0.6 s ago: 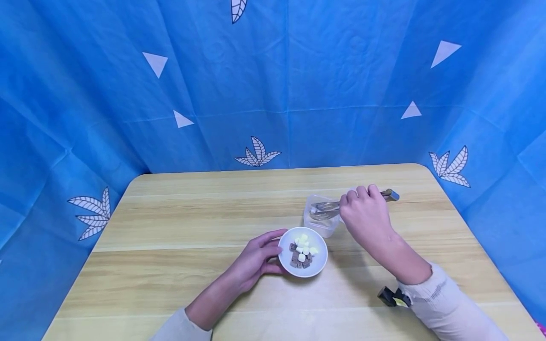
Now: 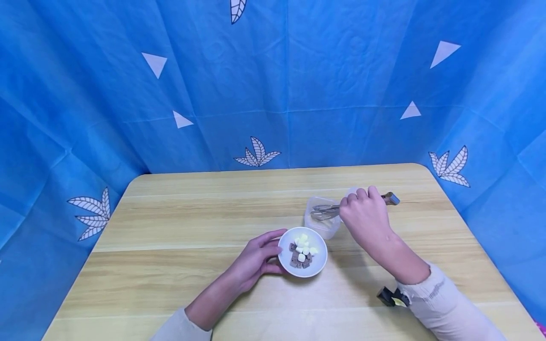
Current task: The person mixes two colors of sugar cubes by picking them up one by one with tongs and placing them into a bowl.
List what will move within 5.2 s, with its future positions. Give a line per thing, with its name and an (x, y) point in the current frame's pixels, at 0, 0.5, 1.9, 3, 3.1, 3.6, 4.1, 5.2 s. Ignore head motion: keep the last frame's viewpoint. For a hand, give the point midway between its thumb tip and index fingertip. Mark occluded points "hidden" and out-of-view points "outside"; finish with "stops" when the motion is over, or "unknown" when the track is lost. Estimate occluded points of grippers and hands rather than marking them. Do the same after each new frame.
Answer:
metal tongs: (355, 206) (359, 206) (366, 209) (353, 227) (352, 227) (350, 226) (365, 209) (361, 206)
right hand: (356, 209) (361, 207) (356, 211) (339, 230) (338, 231) (337, 229) (346, 211) (344, 211)

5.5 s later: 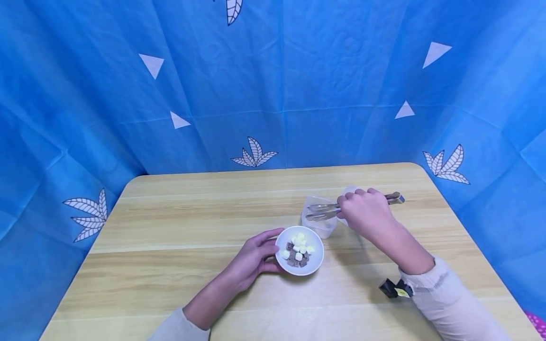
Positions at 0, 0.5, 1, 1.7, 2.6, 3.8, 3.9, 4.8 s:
metal tongs: (355, 206) (352, 207) (352, 208) (355, 208) (368, 212) (362, 222) (362, 222) (369, 208)
right hand: (340, 212) (340, 212) (345, 209) (341, 213) (349, 214) (343, 227) (342, 226) (353, 209)

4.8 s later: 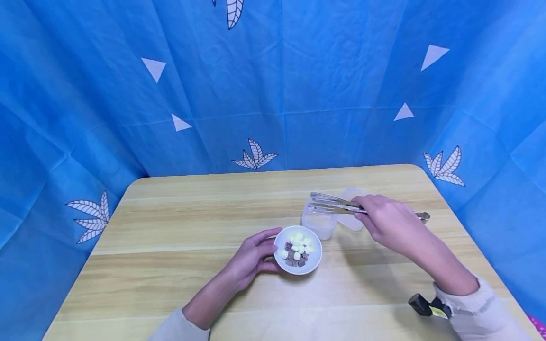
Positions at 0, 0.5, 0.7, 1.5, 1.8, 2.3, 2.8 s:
metal tongs: (369, 209) (389, 205) (397, 202) (405, 202) (406, 207) (404, 212) (403, 215)
right hand: (352, 211) (376, 204) (384, 200) (395, 200) (396, 206) (397, 214) (397, 216)

